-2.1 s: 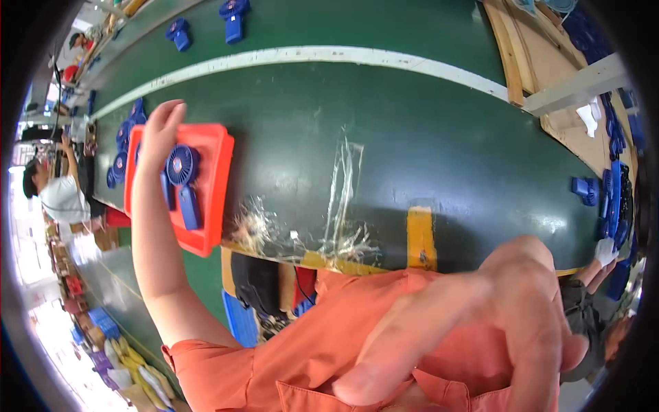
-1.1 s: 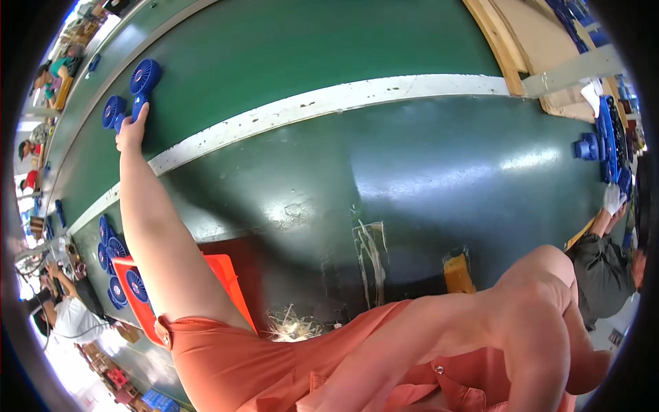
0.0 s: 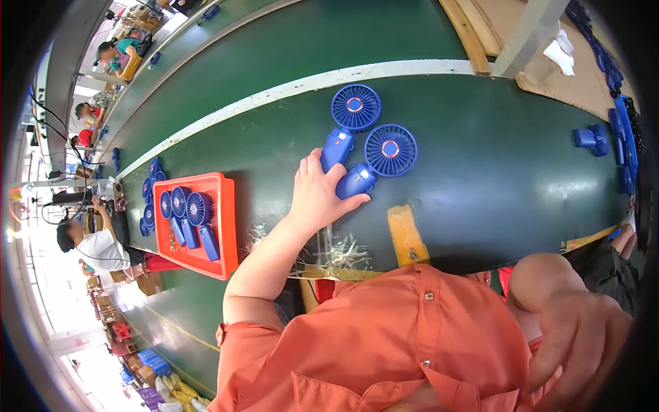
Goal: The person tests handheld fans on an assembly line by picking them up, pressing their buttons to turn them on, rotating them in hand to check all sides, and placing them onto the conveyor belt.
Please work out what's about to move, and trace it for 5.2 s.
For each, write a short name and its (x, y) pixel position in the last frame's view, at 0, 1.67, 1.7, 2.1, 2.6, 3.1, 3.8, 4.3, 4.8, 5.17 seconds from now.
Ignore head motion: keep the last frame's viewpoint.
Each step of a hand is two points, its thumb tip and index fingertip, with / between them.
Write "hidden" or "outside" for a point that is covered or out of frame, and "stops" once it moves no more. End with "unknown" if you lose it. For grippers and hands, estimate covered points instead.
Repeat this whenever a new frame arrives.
blue handheld fan: (378, 162) (448, 138) (447, 138) (456, 140) (452, 141) (452, 138) (452, 136) (450, 136) (446, 160) (442, 160)
blue handheld fan: (347, 125) (389, 143) (389, 143) (400, 147) (394, 151) (393, 147) (393, 150) (385, 152) (408, 162) (408, 161)
left hand: (360, 198)/(341, 173) (392, 173)/(393, 162) (392, 173)/(392, 163) (397, 178)/(395, 164) (394, 178)/(393, 165) (397, 172)/(396, 161) (398, 170)/(397, 159) (369, 160)/(391, 155) (392, 156)/(417, 165) (387, 160)/(414, 157)

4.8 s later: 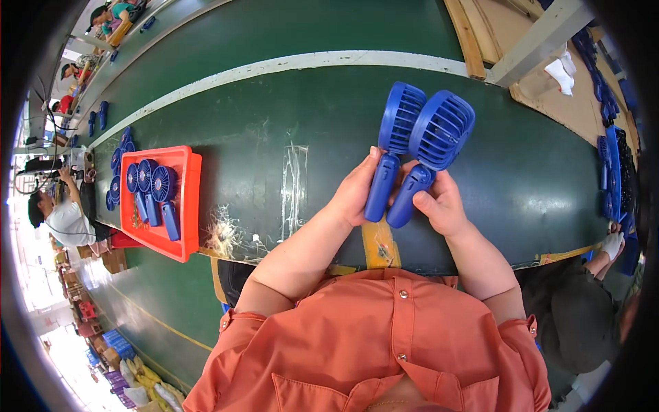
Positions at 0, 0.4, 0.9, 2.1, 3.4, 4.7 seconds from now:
blue handheld fan: (429, 157) (424, 156) (441, 130) (473, 161) (514, 133) (600, 192)
blue handheld fan: (393, 149) (388, 147) (372, 126) (425, 147) (500, 135) (584, 151)
left hand: (372, 145)/(397, 158) (367, 147)/(396, 149) (352, 135)/(390, 136) (395, 186)/(399, 160) (390, 177)/(397, 175) (353, 137)/(390, 145)
right hand: (420, 196)/(408, 165) (415, 192)/(408, 163) (451, 152)/(436, 130) (466, 176)/(466, 147) (533, 147)/(517, 137) (354, 198)/(362, 195)

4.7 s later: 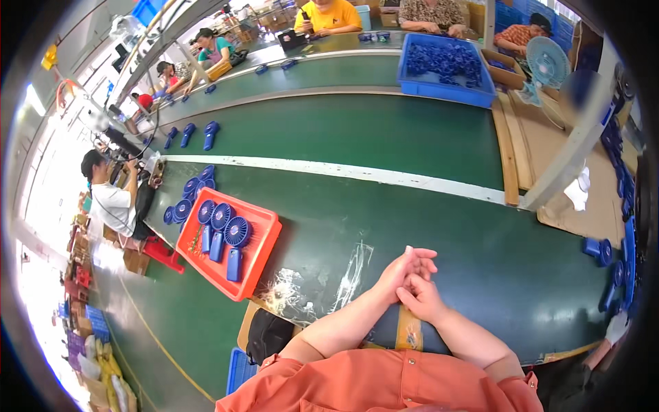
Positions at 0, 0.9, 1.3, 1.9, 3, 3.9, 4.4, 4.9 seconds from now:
left hand: (408, 245)/(434, 255) (421, 257)/(418, 258) (412, 252)/(408, 248) (412, 247)/(410, 239) (424, 270)/(424, 260) (383, 296)/(395, 285) (375, 314)/(392, 297) (380, 320)/(393, 300)
right hand: (398, 291)/(404, 291) (404, 323)/(408, 319) (411, 325)/(413, 320) (417, 327)/(420, 318) (431, 320)/(427, 314) (425, 327)/(426, 325) (421, 341)/(426, 340) (386, 319)/(390, 314)

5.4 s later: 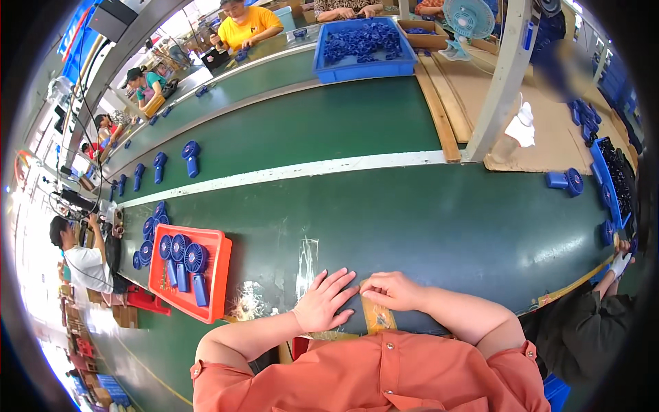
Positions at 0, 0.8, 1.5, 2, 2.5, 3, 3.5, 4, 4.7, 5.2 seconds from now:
left hand: (349, 312)/(356, 287) (371, 240)/(379, 241) stops

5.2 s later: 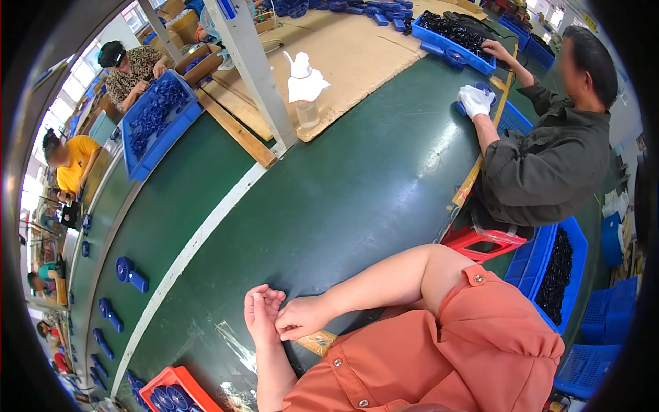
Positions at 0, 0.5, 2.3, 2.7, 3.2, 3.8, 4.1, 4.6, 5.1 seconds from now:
blue handheld fan: (131, 273) (131, 273) (131, 273) (131, 273) (131, 273) (131, 273) (131, 273) (159, 207) (135, 257)
blue handheld fan: (110, 313) (110, 313) (110, 313) (110, 313) (110, 313) (110, 313) (110, 313) (110, 313) (124, 266)
left hand: (255, 293)/(264, 287) (256, 293)/(266, 287) (272, 282)/(282, 276) (266, 291)/(274, 285) (266, 292)/(273, 286) (267, 287)/(274, 280) (246, 262)/(235, 249) (180, 215)/(171, 210) (146, 271)/(134, 277)

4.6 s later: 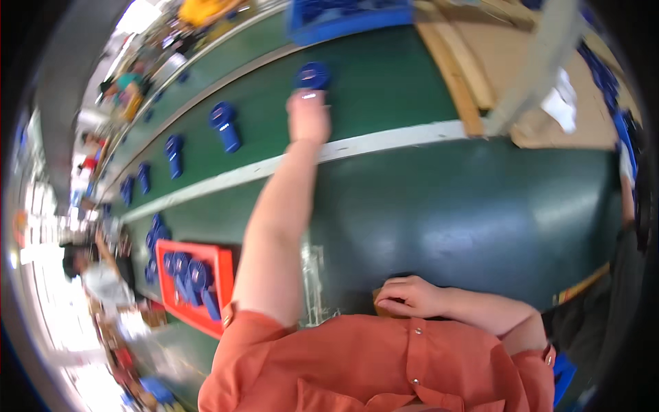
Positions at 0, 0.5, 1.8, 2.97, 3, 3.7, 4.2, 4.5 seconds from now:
blue handheld fan: (311, 87) (236, 117) (432, 224) (433, 227) (431, 228) (427, 226) (432, 223) (430, 222)
blue handheld fan: (224, 126) (218, 125) (360, 229) (365, 237) (363, 239) (363, 239) (371, 238) (370, 237)
left hand: (325, 107)/(317, 96) (243, 137)/(223, 136) (385, 242)/(379, 229) (377, 251)/(377, 235) (376, 253)/(375, 237) (374, 251)/(374, 237) (377, 250)/(379, 239) (361, 240)/(378, 236)
right hand: (382, 303)/(380, 301) (368, 300)/(369, 300) (425, 242)/(423, 227) (435, 246)/(425, 232) (433, 247)/(423, 234) (431, 243)/(418, 234) (432, 240)/(424, 234) (438, 231)/(422, 227)

